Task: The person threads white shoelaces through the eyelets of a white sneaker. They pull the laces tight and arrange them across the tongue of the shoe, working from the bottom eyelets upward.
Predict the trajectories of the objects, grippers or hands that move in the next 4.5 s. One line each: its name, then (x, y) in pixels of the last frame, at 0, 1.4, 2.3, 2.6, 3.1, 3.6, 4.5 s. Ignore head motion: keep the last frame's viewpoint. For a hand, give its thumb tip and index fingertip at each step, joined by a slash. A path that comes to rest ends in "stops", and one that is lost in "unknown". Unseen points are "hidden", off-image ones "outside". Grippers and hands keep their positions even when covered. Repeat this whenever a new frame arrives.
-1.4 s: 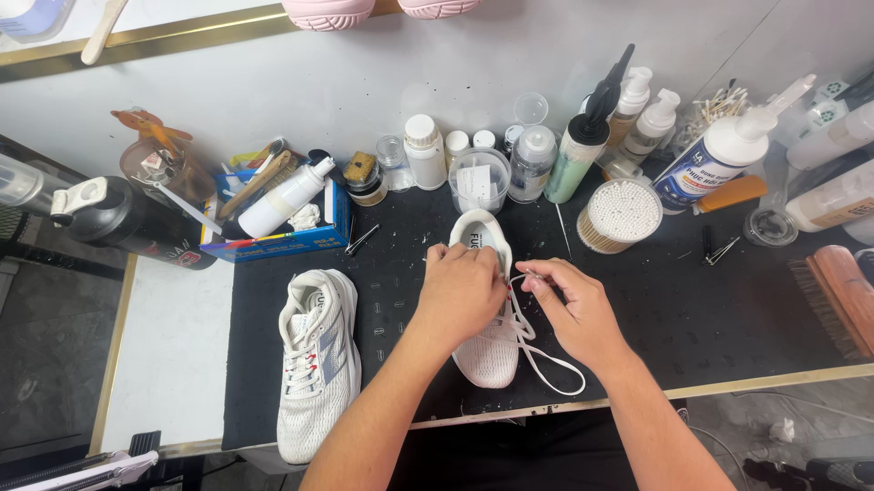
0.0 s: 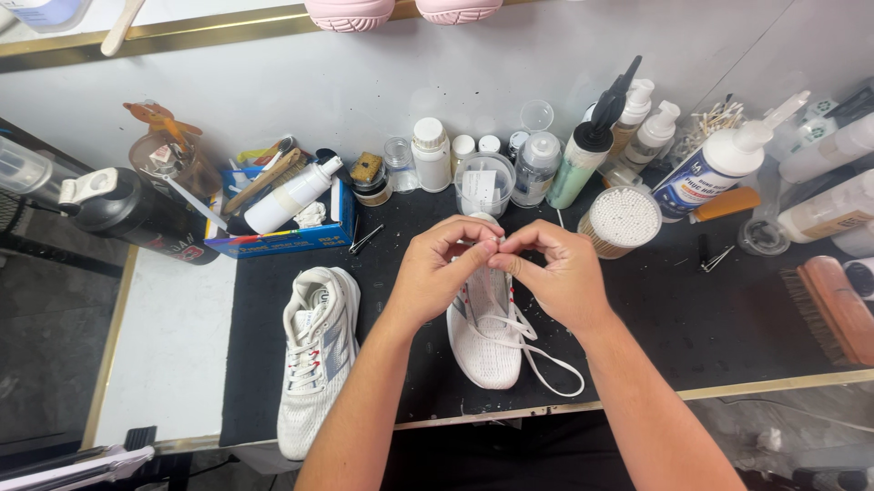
white sneaker: (483, 311) (469, 276) (483, 268) (483, 274) (482, 281) (481, 299) (462, 307)
white shoelace: (522, 334) (486, 312) (489, 306) (486, 310) (528, 282) (584, 245) (469, 283)
left hand: (490, 247)/(493, 245) (470, 216)/(481, 216) (483, 340)/(449, 235) (461, 339)/(429, 239) (446, 348)/(428, 244) (444, 364)/(441, 263) (430, 299)/(418, 279)
right hand: (497, 261)/(504, 253) (481, 284)/(471, 251) (527, 201)/(515, 221) (523, 196)/(523, 211) unknown

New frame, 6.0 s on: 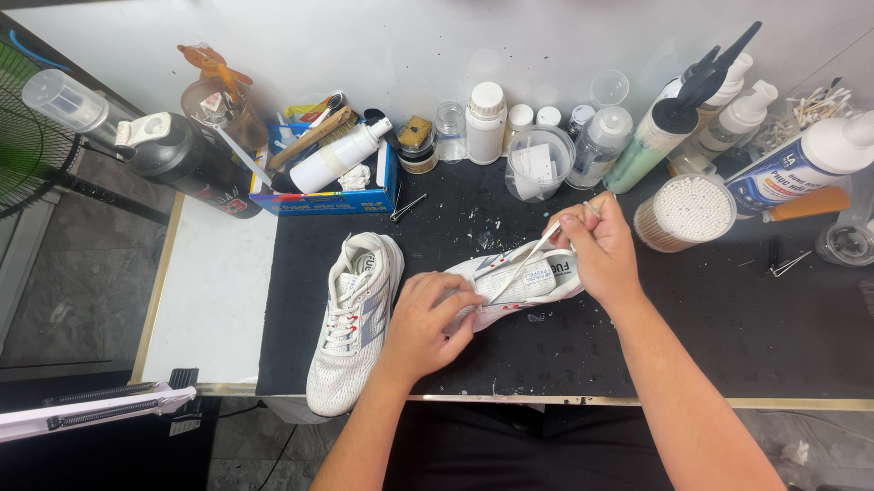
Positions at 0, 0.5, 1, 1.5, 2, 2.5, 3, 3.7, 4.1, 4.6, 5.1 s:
white shoelace: (526, 262) (515, 265) (515, 265) (516, 266) (511, 269) (509, 266) (512, 264) (528, 255) (526, 256) (533, 254) (550, 246)
left hand: (471, 318)/(476, 302) (477, 309)/(468, 311) (468, 306)/(459, 309) (469, 302)/(462, 304) (457, 304)/(451, 309) (448, 306)/(461, 298) (454, 318)/(456, 306) (469, 305)/(464, 258) (478, 327)/(458, 254) (495, 331)/(465, 263) (496, 327)/(460, 265)
right hand: (568, 217)/(587, 225) (549, 244)/(574, 249) (558, 239)/(583, 251) (578, 231)/(603, 243) (552, 244)/(579, 257) (541, 248)/(570, 259) (544, 244)/(555, 250) (587, 221)/(598, 244) (560, 261)/(568, 240) (582, 240)/(582, 243) (595, 208)/(612, 220)

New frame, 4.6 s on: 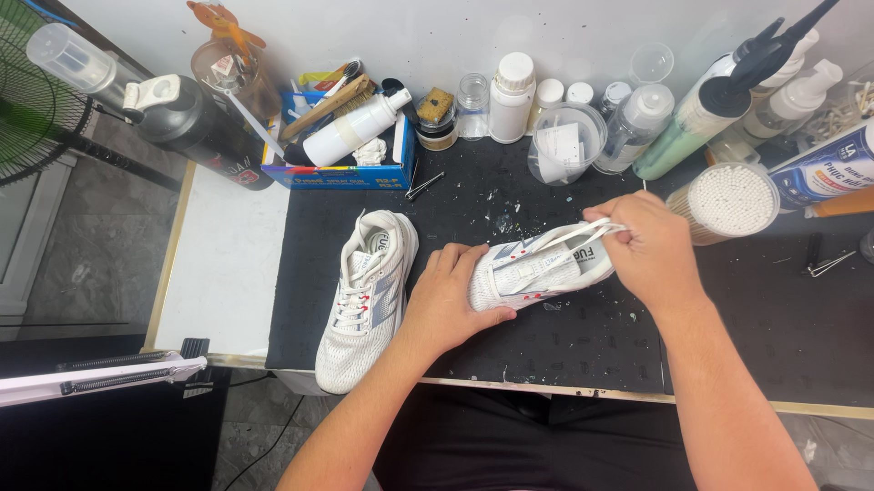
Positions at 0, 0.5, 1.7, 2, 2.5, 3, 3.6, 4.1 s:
white sneaker: (530, 270) (534, 267) (550, 293) (550, 293) (550, 293) (550, 293) (537, 282) (541, 284)
white shoelace: (557, 241) (575, 233) (613, 229) (691, 227) (646, 310) (546, 300) (518, 306) (521, 325)
left hand: (512, 320)/(484, 248) (514, 316)/(479, 249) (545, 190)/(540, 197) (658, 238)/(679, 229) (607, 259)/(628, 234) (345, 162)/(349, 149) (456, 289)/(441, 282) (474, 230)/(469, 226)
right hand: (611, 228)/(611, 231) (627, 194)/(645, 208) (709, 205)/(742, 178) (674, 268)/(628, 226) (873, 289)/(843, 282) (691, 274)/(722, 298) (544, 279)/(538, 271) (545, 314)/(544, 301)

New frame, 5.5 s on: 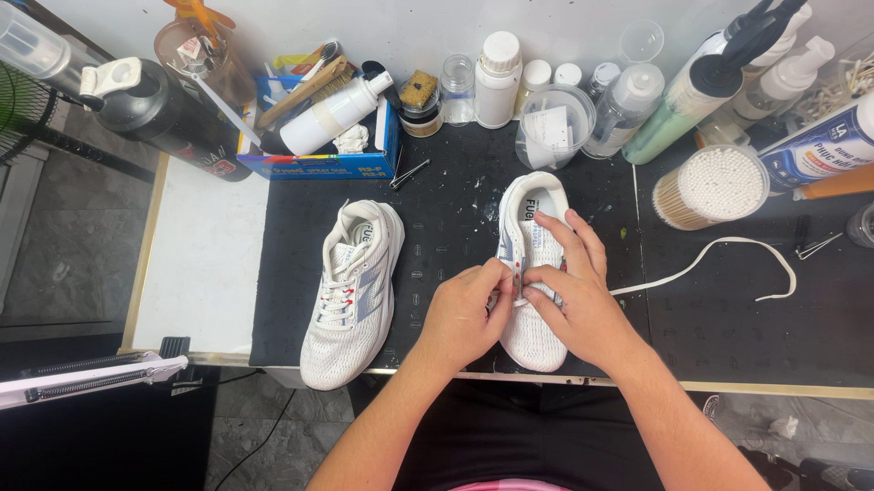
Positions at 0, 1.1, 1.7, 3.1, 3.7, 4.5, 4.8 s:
white sneaker: (533, 273) (536, 273) (538, 274) (558, 258) (566, 249) stops
white shoelace: (655, 282) (583, 262) (599, 283) (572, 259) (575, 253) (578, 250) (586, 245)
left hand: (510, 291)/(506, 290) (517, 279)/(518, 263) (516, 274)/(514, 266) (540, 285)/(546, 272) (544, 273)/(545, 263) stops
right hand: (527, 297)/(527, 288) (654, 242)/(655, 245) (784, 247)/(780, 233) (603, 228)/(596, 232) (628, 215)/(625, 218) (669, 212)/(662, 218) (657, 213)/(649, 217)

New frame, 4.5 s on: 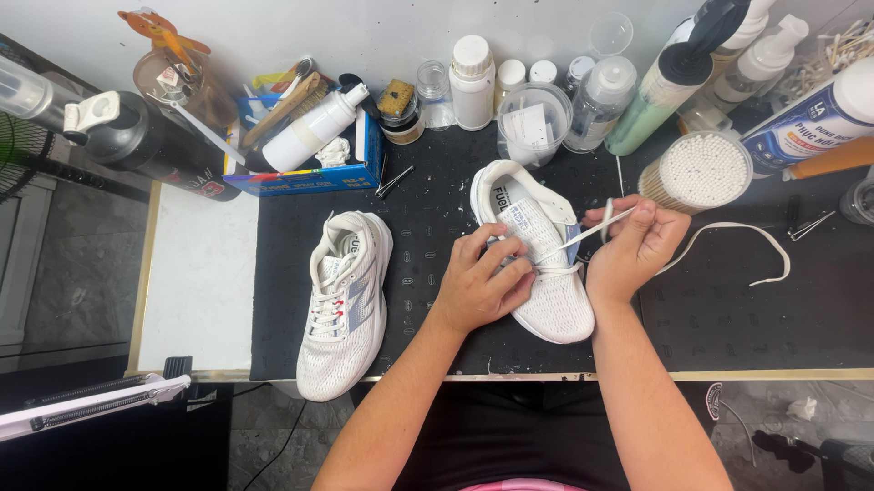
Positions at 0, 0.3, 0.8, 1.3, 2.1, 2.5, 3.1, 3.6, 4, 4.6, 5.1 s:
white sneaker: (537, 254) (538, 255) (537, 255) (536, 255) (527, 252) (528, 252) (520, 261) (521, 265) (521, 260) (519, 260) (508, 272)
white shoelace: (563, 248) (571, 243) (557, 232) (558, 228) (559, 235) (563, 231) (552, 236) (556, 245) (577, 239) (563, 254) (584, 281)
left hand: (531, 275)/(526, 268) (526, 276)/(529, 264) (525, 278)/(521, 268) (529, 275)/(525, 266) (518, 275)/(517, 269) (515, 268)/(507, 246) (526, 207)/(515, 192) (544, 264)/(536, 241) (532, 263)/(515, 244) (520, 270)/(515, 260) (515, 290)/(521, 260)
right hand: (649, 204)/(644, 211) (638, 206)/(631, 211) (582, 226)/(581, 205) (562, 233)/(564, 221) (587, 211)/(595, 217) (599, 203)/(604, 207) (570, 211)/(574, 217) (558, 223)/(582, 232) (655, 248)/(636, 219) (645, 177)/(639, 143) (773, 267)/(789, 247)

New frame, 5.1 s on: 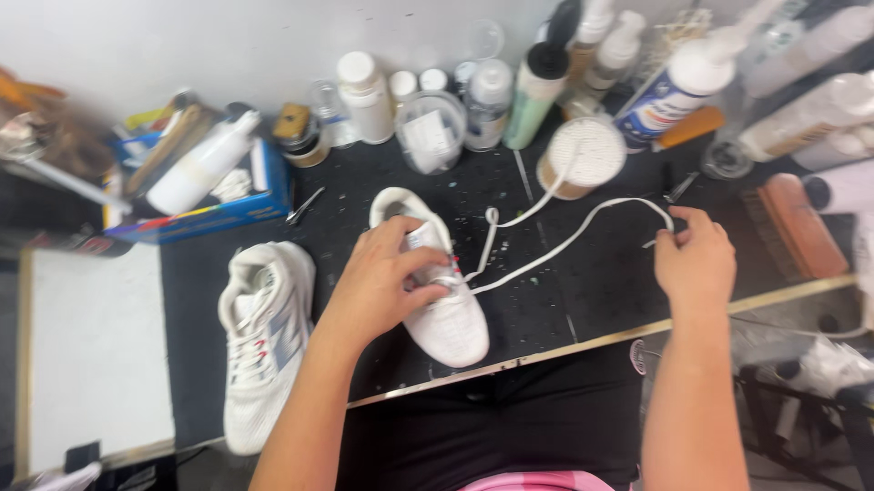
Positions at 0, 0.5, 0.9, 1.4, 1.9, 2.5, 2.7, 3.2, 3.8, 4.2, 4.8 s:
white shoelace: (512, 273) (485, 282) (477, 283) (470, 281) (460, 281) (420, 272) (371, 265) (325, 283) (447, 293) (455, 289) (447, 298)
left hand: (441, 296)/(441, 266) (349, 211)/(347, 195) (435, 288)/(433, 277) (449, 294)/(448, 283) (453, 290)/(448, 277) (382, 274)/(384, 270) (198, 259)/(208, 245) outside (451, 307)/(448, 283) (453, 302)/(446, 291) (439, 305)/(441, 303)
right hand: (663, 231)/(673, 211) (641, 240)/(645, 234) (479, 289)/(478, 286) (475, 283)/(477, 283) (465, 282)/(466, 283) (459, 277)/(458, 272) (460, 278)/(460, 272) (458, 276)/(462, 274) (467, 297)/(459, 284) (463, 283)/(465, 274) (461, 295)/(445, 287)

